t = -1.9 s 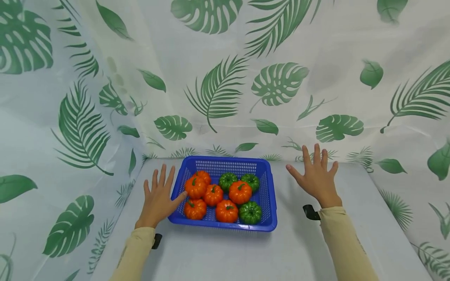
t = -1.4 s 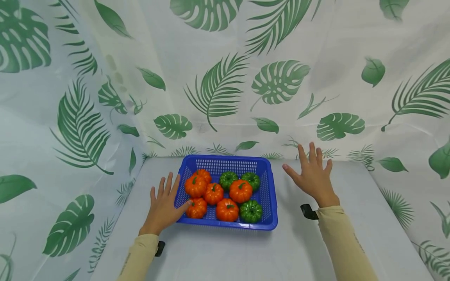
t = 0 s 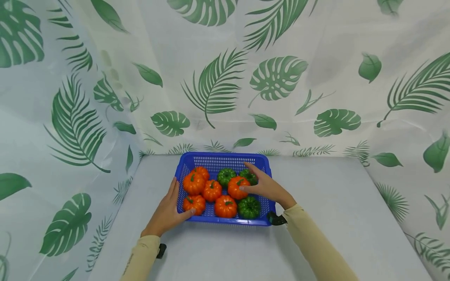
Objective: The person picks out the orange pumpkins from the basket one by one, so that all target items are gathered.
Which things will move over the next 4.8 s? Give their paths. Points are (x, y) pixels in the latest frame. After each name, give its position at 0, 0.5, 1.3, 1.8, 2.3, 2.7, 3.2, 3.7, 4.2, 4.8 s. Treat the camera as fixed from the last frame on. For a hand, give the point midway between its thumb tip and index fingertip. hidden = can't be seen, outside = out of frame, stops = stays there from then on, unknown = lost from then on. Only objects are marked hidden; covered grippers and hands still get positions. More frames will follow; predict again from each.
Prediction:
orange pumpkin: (238, 188) (238, 188) (240, 182) (252, 177) (275, 174) (290, 172) (288, 173) (283, 175) stops
right hand: (249, 174) (242, 185) (244, 180) (257, 174) (281, 170) (295, 169) (293, 171) (289, 172) (288, 172) (291, 159)

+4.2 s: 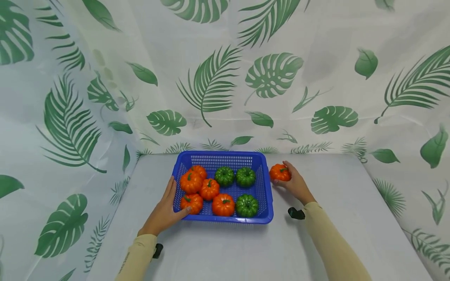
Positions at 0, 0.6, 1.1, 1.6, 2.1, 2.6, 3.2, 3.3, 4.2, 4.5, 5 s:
orange pumpkin: (191, 182) (191, 182) (191, 182) (191, 182) (191, 182) (191, 182) (191, 182) (191, 182) (191, 181) (194, 178) (204, 175)
right hand: (286, 170) (288, 157) (278, 151) (260, 150) (234, 155) (215, 163) (199, 175) (198, 177) (196, 179) (200, 176) (211, 174)

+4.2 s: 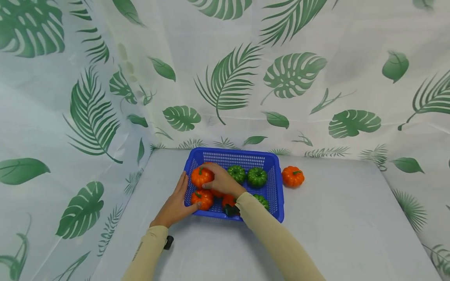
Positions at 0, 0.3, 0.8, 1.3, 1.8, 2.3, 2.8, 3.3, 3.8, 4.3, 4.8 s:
orange pumpkin: (202, 178) (205, 175) (216, 173) (237, 174) (260, 175) (284, 179) (302, 189) (300, 204) (300, 208) stops
right hand: (208, 176) (211, 173) (223, 172) (243, 172) (266, 173) (290, 176) (307, 186) (306, 202) (305, 206) (304, 205) (308, 197)

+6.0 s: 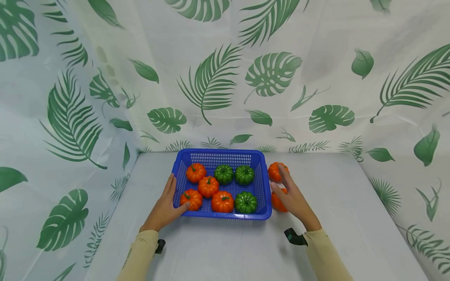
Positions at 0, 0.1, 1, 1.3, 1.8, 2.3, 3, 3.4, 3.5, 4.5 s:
orange pumpkin: (223, 202) (223, 202) (223, 202) (223, 202) (223, 202) (223, 202) (222, 202) (222, 201) (222, 201) (227, 190)
right hand: (281, 173) (278, 172) (243, 171) (235, 177) (226, 189) (226, 198) (225, 200) (226, 199) (226, 199) (233, 186)

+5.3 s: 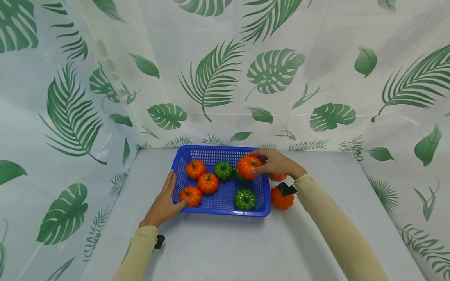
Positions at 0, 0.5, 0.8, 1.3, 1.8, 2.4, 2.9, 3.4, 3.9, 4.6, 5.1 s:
orange pumpkin: (250, 167) (267, 162) (276, 160) (291, 157) (302, 159) (302, 169) (302, 172) stops
right hand: (258, 163) (276, 158) (286, 156) (300, 153) (312, 155) (313, 166) (314, 167) (307, 155) (284, 150) (246, 157) (229, 166)

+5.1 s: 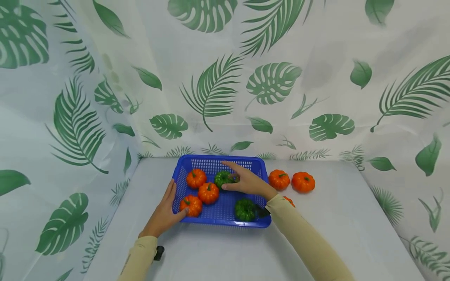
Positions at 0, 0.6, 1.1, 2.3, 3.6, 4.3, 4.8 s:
orange pumpkin: (208, 193) (208, 193) (208, 193) (208, 193) (221, 185) (245, 180) (266, 178)
right hand: (229, 174) (219, 183) (214, 190) (213, 192) (229, 183) (253, 178) (273, 175)

